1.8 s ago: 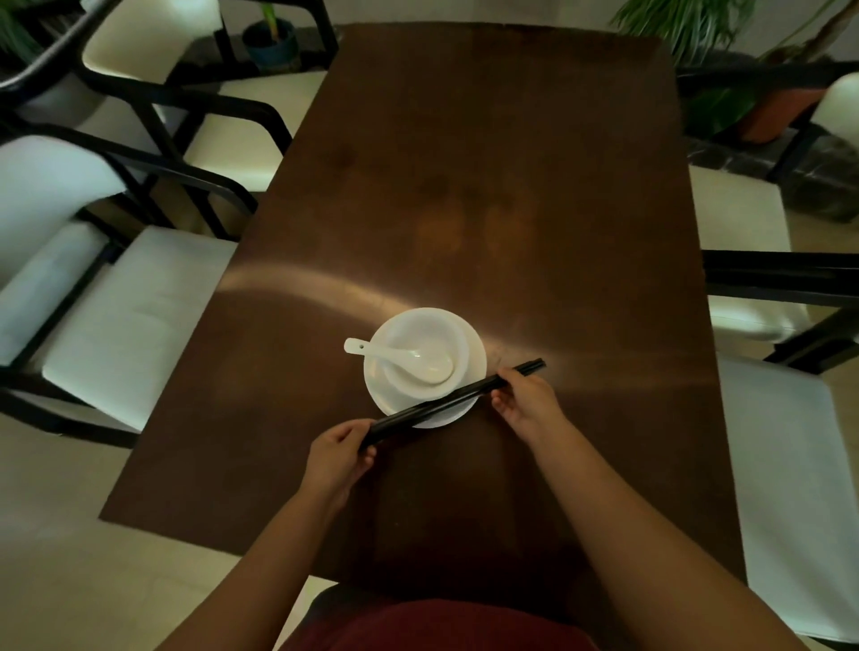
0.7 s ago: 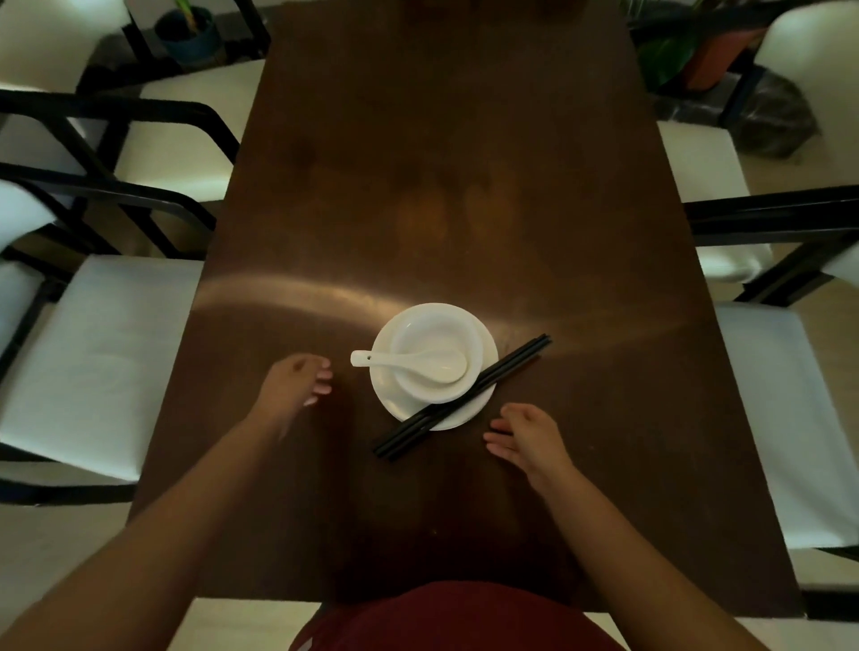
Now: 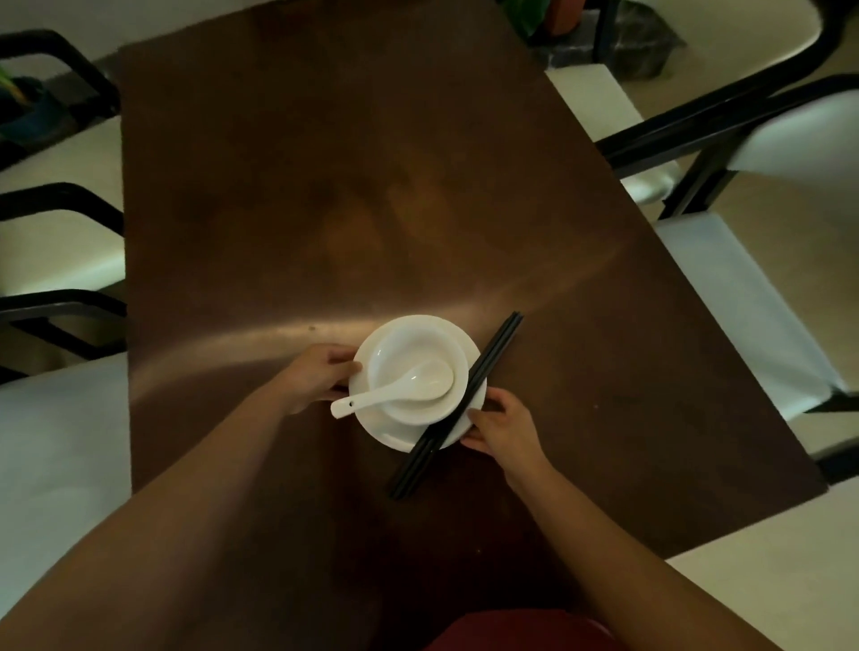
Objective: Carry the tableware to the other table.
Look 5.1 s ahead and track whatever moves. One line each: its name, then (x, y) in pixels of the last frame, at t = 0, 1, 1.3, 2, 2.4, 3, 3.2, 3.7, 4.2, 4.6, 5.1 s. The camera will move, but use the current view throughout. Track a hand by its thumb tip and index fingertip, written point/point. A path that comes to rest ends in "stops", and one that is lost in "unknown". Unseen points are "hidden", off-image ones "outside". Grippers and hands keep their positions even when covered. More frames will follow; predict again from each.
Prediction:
bundle of black chopsticks: (458, 405) (829, 491) outside outside outside outside outside outside outside outside outside
nested white soup spoons: (396, 391) (766, 446) outside outside outside outside outside outside outside outside outside
stack of small white bowls: (417, 373) (822, 437) outside outside outside hidden hidden hidden outside outside outside
stack of white plates: (417, 384) (762, 444) outside outside outside outside outside outside outside outside outside
left hand: (358, 366)/(371, 355) (682, 404)/(675, 382) outside outside outside outside outside outside outside outside outside
right hand: (468, 406)/(473, 391) outside/(856, 473) outside outside outside unknown

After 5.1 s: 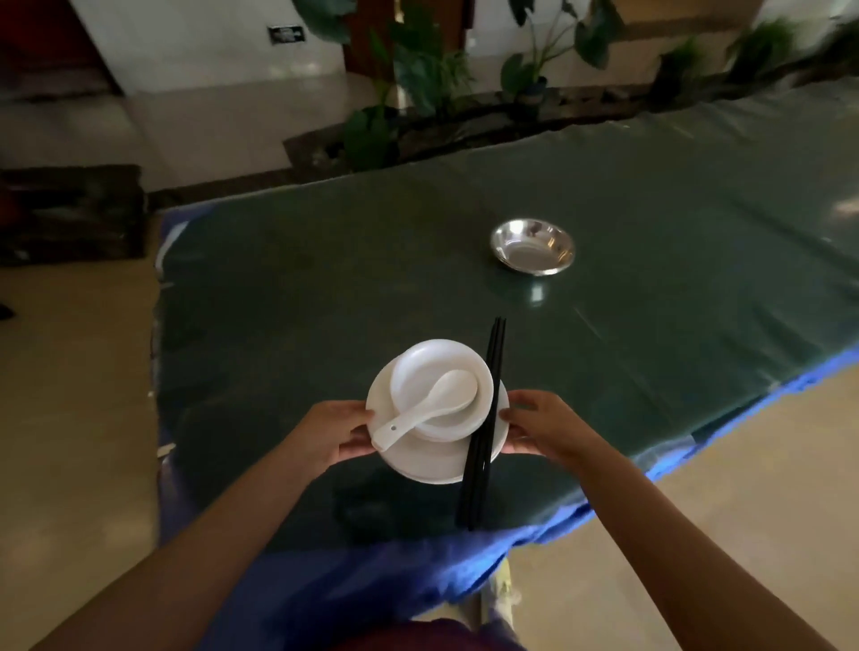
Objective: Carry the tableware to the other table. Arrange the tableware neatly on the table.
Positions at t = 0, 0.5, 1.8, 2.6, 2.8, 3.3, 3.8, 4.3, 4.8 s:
bundle of black chopsticks: (485, 423) (479, 382) (474, 368) (476, 300) (392, 294) (280, 344) (274, 346) stops
nested white soup spoons: (427, 409) (437, 389) (447, 373) (447, 373) (447, 373) hidden hidden hidden hidden
stack of small white bowls: (442, 388) (443, 369) (445, 362) stops
stack of white plates: (438, 415) (443, 390) (441, 378) stops
left hand: (378, 415)/(383, 408) (400, 404)/(398, 400) (463, 440)/(478, 433) (473, 361)/(489, 346) (385, 364)/(402, 347) (289, 392)/(292, 390) (283, 398)/(257, 387) (289, 401)/(277, 382) (280, 404)/(266, 378)
right hand: (503, 417)/(490, 403) (489, 374)/(479, 368) (458, 319)/(459, 322) (453, 242)/(453, 241) (373, 238)/(372, 238) (268, 297)/(269, 297) (265, 300)/(277, 299) (259, 321)/(268, 310) (265, 315)/(273, 310)

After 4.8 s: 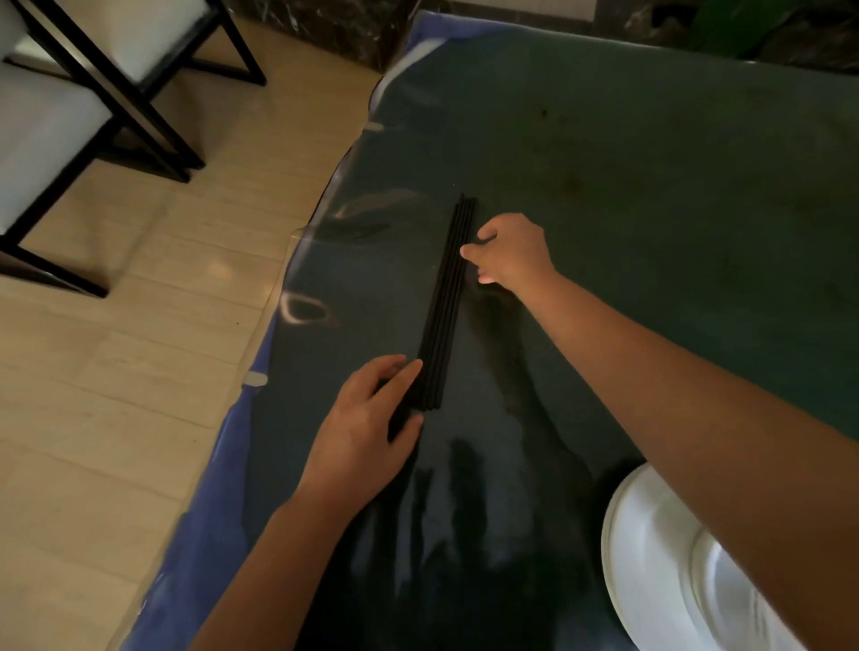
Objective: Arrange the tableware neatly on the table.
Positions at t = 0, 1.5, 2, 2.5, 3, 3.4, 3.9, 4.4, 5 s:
nested white soup spoons: hidden (806, 637) (605, 372) (551, 293) stops
stack of small white bowls: (741, 597) (741, 597) (741, 597) (741, 597) (741, 597) (741, 597) (757, 581) (763, 417) (684, 318)
left hand: (416, 419)/(418, 366) outside (593, 429)/(598, 384) (541, 347)/(548, 308) (549, 365)/(546, 320) (681, 452)/(653, 393) (699, 591)/(702, 529) (682, 411)/(699, 381) (634, 318)/(646, 299)
right hand: (467, 250)/(481, 244) (820, 549)/(801, 543) (622, 305)/(617, 296) (563, 244)/(557, 238) (564, 250)/(561, 235) (744, 399)/(736, 368) (851, 618)/(830, 552) (854, 455)/(825, 401) (740, 335)/(724, 307)

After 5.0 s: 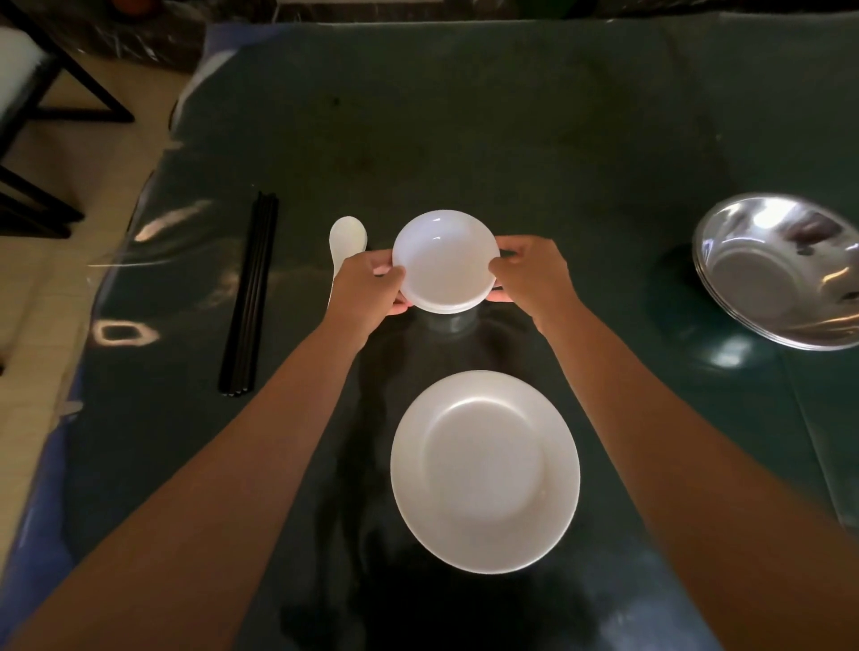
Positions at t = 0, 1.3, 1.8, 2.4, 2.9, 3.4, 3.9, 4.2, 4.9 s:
stack of white plates: (485, 471) (518, 448) (579, 361) (580, 352) (583, 282) (584, 284) (580, 278) (589, 271) (589, 271)
left hand: (397, 270)/(410, 251) (471, 526)/(486, 479) (531, 440)/(546, 401) (540, 412)/(557, 395) (546, 348)/(563, 317) (530, 317)/(529, 316) (536, 309)/(530, 310) (494, 348)/(492, 333) (404, 273)/(400, 231)
right hand: (492, 264)/(482, 244) (591, 487)/(583, 443) (640, 418)/(640, 385) (625, 419)/(615, 404) (619, 357)/(614, 330) (648, 333)/(649, 336) (638, 322)/(640, 321) (632, 345)/(642, 333) (488, 266)/(490, 239)

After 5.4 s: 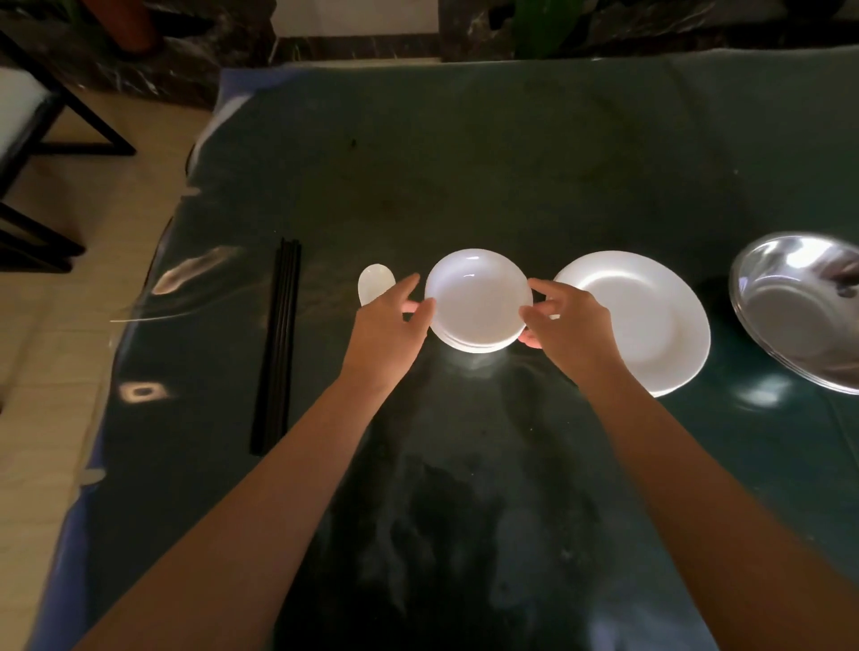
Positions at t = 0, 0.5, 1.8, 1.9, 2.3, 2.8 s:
nested white soup spoons: (373, 298) (374, 320) (355, 316) stops
stack of small white bowls: (478, 299) (457, 295) stops
left hand: (421, 302)/(411, 274) (363, 407)/(373, 365) (323, 418)/(329, 352) (288, 452)/(304, 383) (279, 459)/(301, 405) (277, 435)/(306, 384)
right hand: (528, 300)/(533, 278) (385, 269)/(369, 246) (346, 249)/(348, 225) (320, 240)/(320, 210) (268, 257)/(281, 239) (281, 253)/(296, 230)

